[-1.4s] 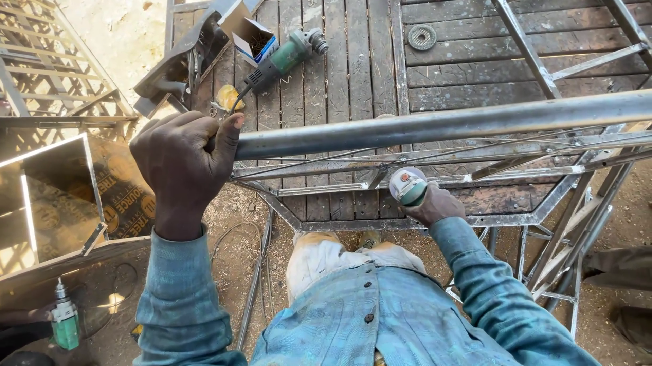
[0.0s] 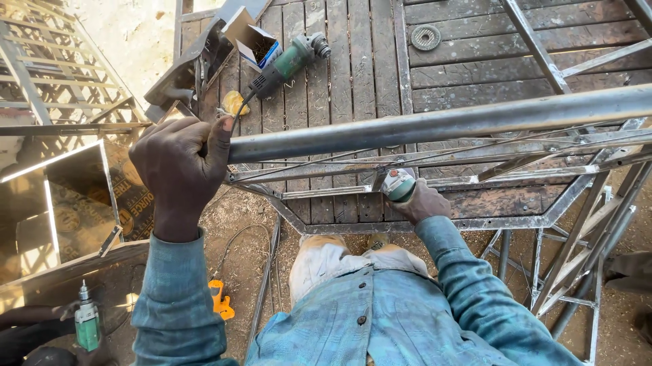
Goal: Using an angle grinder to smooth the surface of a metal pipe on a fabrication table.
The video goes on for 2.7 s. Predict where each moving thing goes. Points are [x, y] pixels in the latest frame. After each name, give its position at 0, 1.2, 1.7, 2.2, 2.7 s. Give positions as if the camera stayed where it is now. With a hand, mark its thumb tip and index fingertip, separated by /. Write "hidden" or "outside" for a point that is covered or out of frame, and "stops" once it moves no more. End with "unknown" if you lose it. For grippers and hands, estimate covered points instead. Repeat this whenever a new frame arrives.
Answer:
green angle grinder with silver head and sanding disc: [399, 186] [401, 188] [414, 190] [422, 187] [457, 193]
right hand: [386, 203]/[416, 194] [389, 208]/[419, 197] [402, 208]/[431, 200] [407, 203]/[438, 198] [437, 205]/[458, 202]

